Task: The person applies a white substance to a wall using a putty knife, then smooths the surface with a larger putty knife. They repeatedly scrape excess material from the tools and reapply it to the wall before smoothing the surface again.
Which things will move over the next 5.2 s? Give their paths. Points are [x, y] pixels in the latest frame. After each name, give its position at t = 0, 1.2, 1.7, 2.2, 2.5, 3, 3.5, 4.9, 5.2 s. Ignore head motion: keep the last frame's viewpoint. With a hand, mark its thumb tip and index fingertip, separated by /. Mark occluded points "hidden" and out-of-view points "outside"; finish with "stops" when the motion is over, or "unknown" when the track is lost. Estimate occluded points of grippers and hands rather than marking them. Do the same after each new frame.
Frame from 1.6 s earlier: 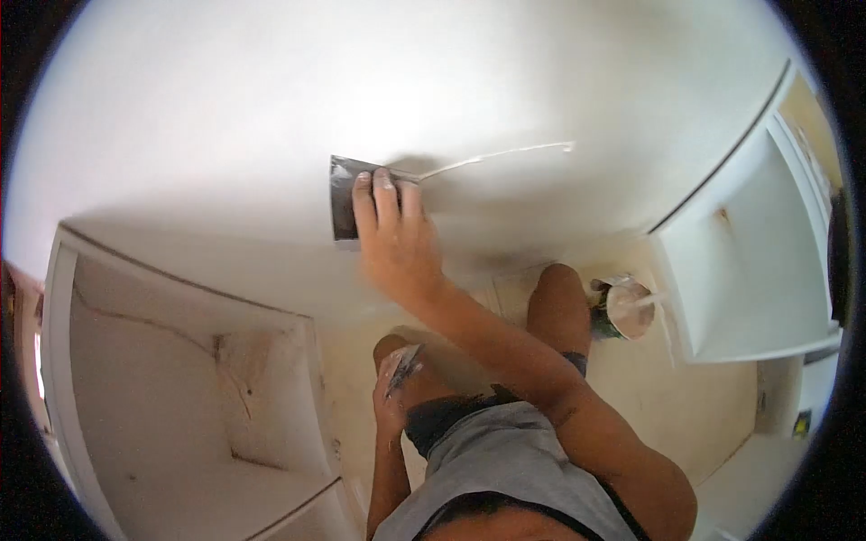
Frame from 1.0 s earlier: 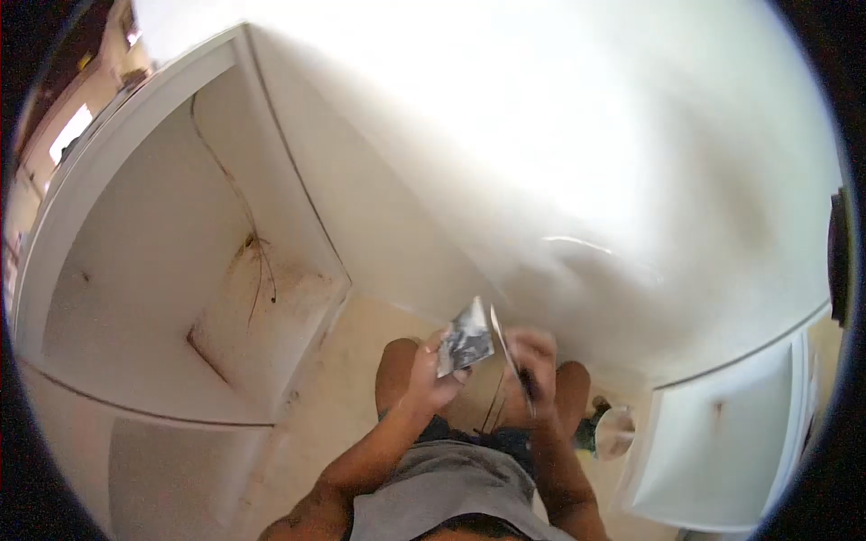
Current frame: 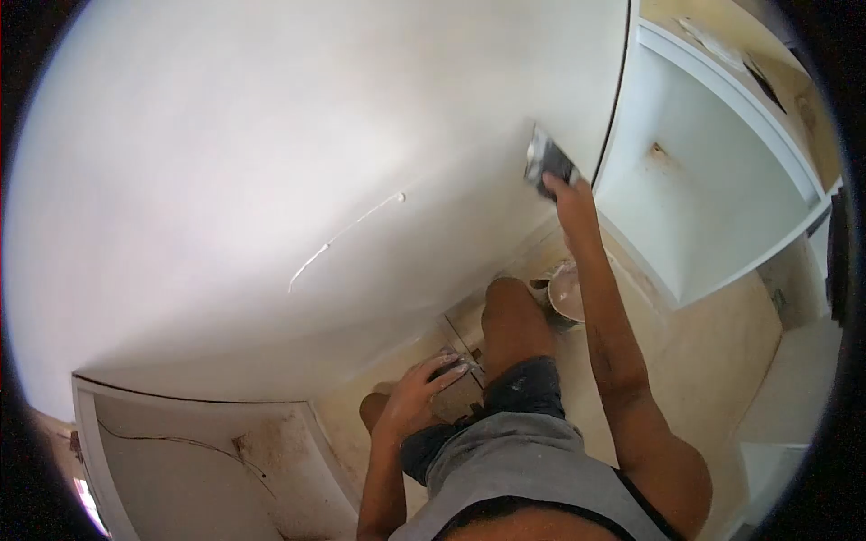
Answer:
dark metal putty scraper: [548, 162] [267, 315] [309, 374] [448, 311] [485, 311] [556, 117] [475, 185] [527, 211] [560, 124]
silvery putty-smeared scraper: [453, 365] [371, 428] [358, 409] [369, 363] [419, 343] [447, 367] [442, 375] [438, 354] [434, 350]
left hand: [440, 397]/[467, 369] [377, 443]/[373, 421] [335, 416]/[346, 401] [380, 383]/[363, 354] [424, 371]/[439, 345] [434, 389]/[456, 366] [438, 391]/[451, 370] [406, 356]/[418, 339] [402, 349]/[415, 334]
right hand: [546, 180]/[548, 173] [276, 323]/[268, 296] [323, 388]/[295, 369] [441, 338]/[438, 324] [499, 323]/[492, 314] [553, 134]/[558, 121] [470, 198]/[481, 172] [516, 234]/[515, 206] [553, 137]/[561, 115]

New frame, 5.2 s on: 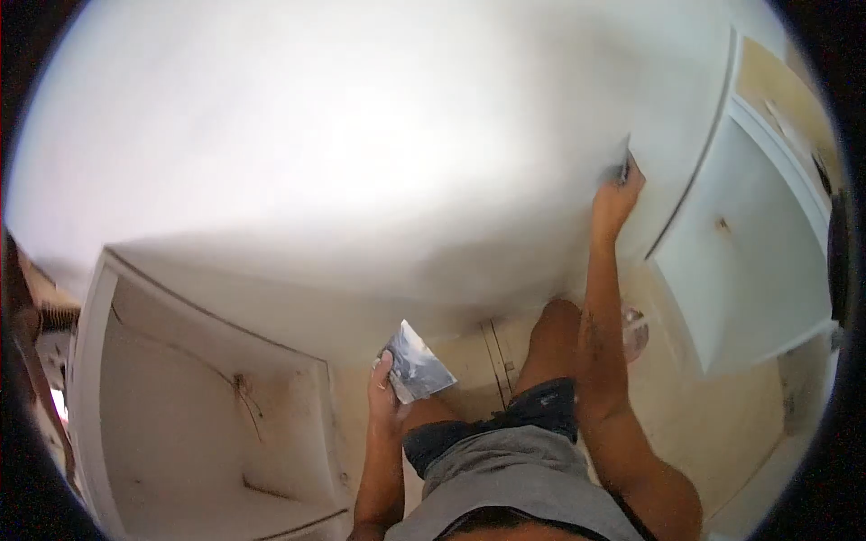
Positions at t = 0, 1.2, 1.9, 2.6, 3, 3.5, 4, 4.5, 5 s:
dark metal putty scraper: [624, 161] [442, 361] [616, 155] [398, 307] [419, 319] [448, 334] [466, 333] [493, 316] [499, 311]
silvery putty-smeared scraper: [415, 364] [406, 363] [476, 386] [433, 388] [448, 365] [475, 359] [438, 366] [427, 363] [437, 349]
left hand: [382, 352]/[403, 342] [389, 362]/[400, 354] [453, 380]/[466, 371] [415, 393]/[422, 382] [429, 366]/[436, 358] [439, 354]/[449, 347] [413, 361]/[417, 353] [407, 359]/[416, 354] [414, 354]/[425, 349]
right hand: [613, 174]/[627, 151] [436, 361]/[416, 338] [604, 166]/[623, 151] [413, 311]/[399, 290] [460, 374]/[451, 356] [491, 350]/[487, 320] [493, 305]/[484, 292] [503, 324]/[496, 321] [496, 314]/[497, 302]

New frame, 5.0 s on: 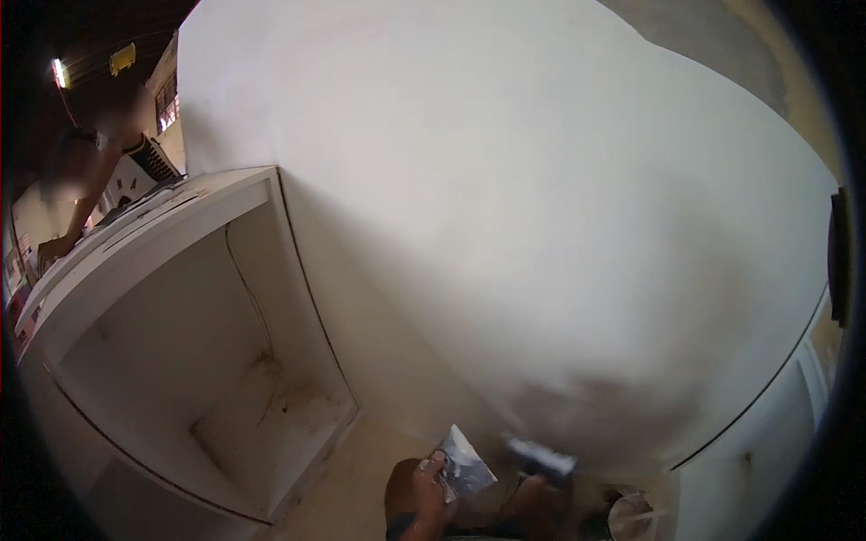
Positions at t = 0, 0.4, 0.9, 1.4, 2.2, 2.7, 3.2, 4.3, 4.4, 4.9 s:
dark metal putty scraper: [541, 460] [529, 444] [485, 483] [772, 126] [674, 48] [521, 149] [498, 462] [621, 508] [625, 510] [640, 510]
silvery putty-smeared scraper: [461, 464] [454, 466] [462, 446] [404, 459] [389, 463] [401, 462] [450, 490] [602, 486] [601, 489] [629, 490]
left hand: [437, 456]/[449, 457] [436, 465]/[449, 469] [425, 449]/[434, 453] [399, 451]/[403, 457] [413, 476]/[418, 472] [395, 462]/[406, 452] [440, 477]/[450, 469] [588, 482]/[586, 480] [600, 493]/[596, 486] [620, 499]/[637, 477]
right hand: [539, 461]/[541, 452] [537, 448]/[526, 440] [513, 470]/[513, 463] [762, 133]/[764, 125] [665, 70]/[672, 48] [542, 182]/[529, 163] [496, 488]/[491, 472] [628, 508]/[622, 508] [628, 510]/[624, 510] [639, 510]/[636, 509]

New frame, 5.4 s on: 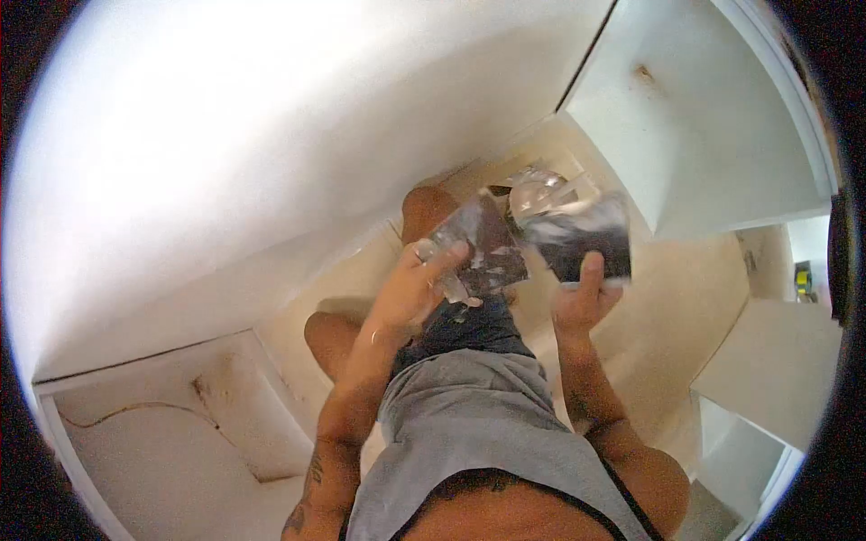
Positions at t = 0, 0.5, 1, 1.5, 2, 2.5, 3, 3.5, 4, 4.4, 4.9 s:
dark metal putty scraper: [582, 241] [600, 247] [571, 220] [580, 263] [525, 207] [537, 220] [583, 219] [565, 225] [594, 208] [539, 272] [430, 401]
silvery putty-smeared scraper: [479, 246] [534, 232] [522, 237] [373, 292] [381, 294] [379, 288] [498, 223] [523, 211] [531, 229] [385, 302] [361, 402]
left hand: [471, 265]/[474, 254] [528, 229]/[534, 229] [515, 241]/[513, 232] [363, 296]/[369, 289] [372, 295]/[378, 290] [363, 289]/[372, 283] [489, 211]/[493, 215] [511, 191]/[524, 192] [499, 208]/[519, 207] [375, 333]/[402, 295] [372, 422]/[374, 419]
right hand: [583, 254]/[577, 242] [587, 255]/[585, 224] [571, 232]/[577, 217] [587, 258]/[585, 263] [535, 210]/[540, 207] [543, 222]/[549, 217] [582, 224]/[584, 213] [559, 238]/[551, 228] [569, 245]/[580, 229] [564, 267]/[545, 246] [445, 391]/[419, 373]

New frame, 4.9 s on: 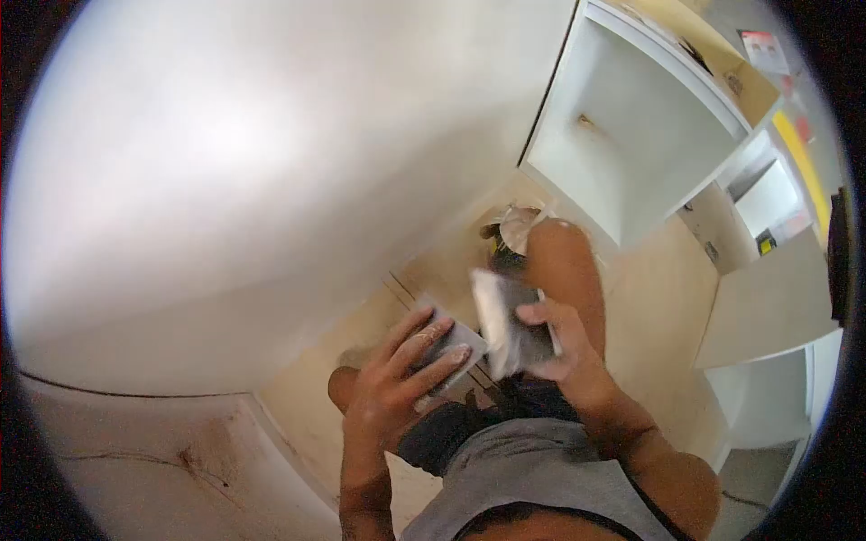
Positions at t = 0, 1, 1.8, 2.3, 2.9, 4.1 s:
dark metal putty scraper: [514, 325] [482, 76] [385, 109] [228, 250] [282, 338] [406, 244]
silvery putty-smeared scraper: [444, 349] [409, 308] [368, 366] [374, 385] [315, 363] [388, 350]
left hand: [451, 383]/[468, 351] [403, 325]/[428, 294] [372, 374]/[378, 359] [375, 405]/[376, 390] [297, 372]/[305, 351] [374, 370]/[393, 341]
right hand: [529, 303]/[498, 301] [483, 90]/[491, 73] [386, 135]/[397, 103] [247, 257]/[231, 226] [300, 344]/[274, 326] [423, 251]/[407, 245]

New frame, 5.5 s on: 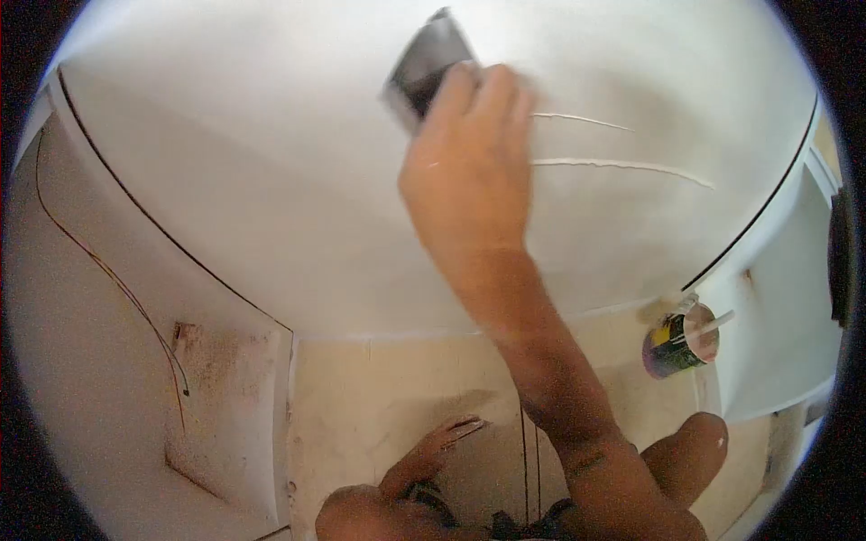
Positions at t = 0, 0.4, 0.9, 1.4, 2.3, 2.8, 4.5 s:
dark metal putty scraper: [433, 76] [376, 184] [758, 184] [690, 140] [715, 173] [732, 190] [457, 358]
silvery putty-smeared scraper: [463, 430] [444, 413] [438, 389] [457, 388] [455, 390] [464, 391] [430, 372]
left hand: [443, 451]/[446, 426] [431, 447]/[433, 422] [436, 405]/[443, 378] [454, 406]/[451, 383] [447, 408]/[445, 405] [455, 408]/[457, 378] [395, 361]/[418, 353]
right hand: [451, 109]/[474, 86] [405, 201]/[413, 171] [747, 193]/[747, 190] [678, 165]/[698, 141] [703, 189]/[706, 170] [726, 199]/[733, 190] [454, 373]/[443, 346]

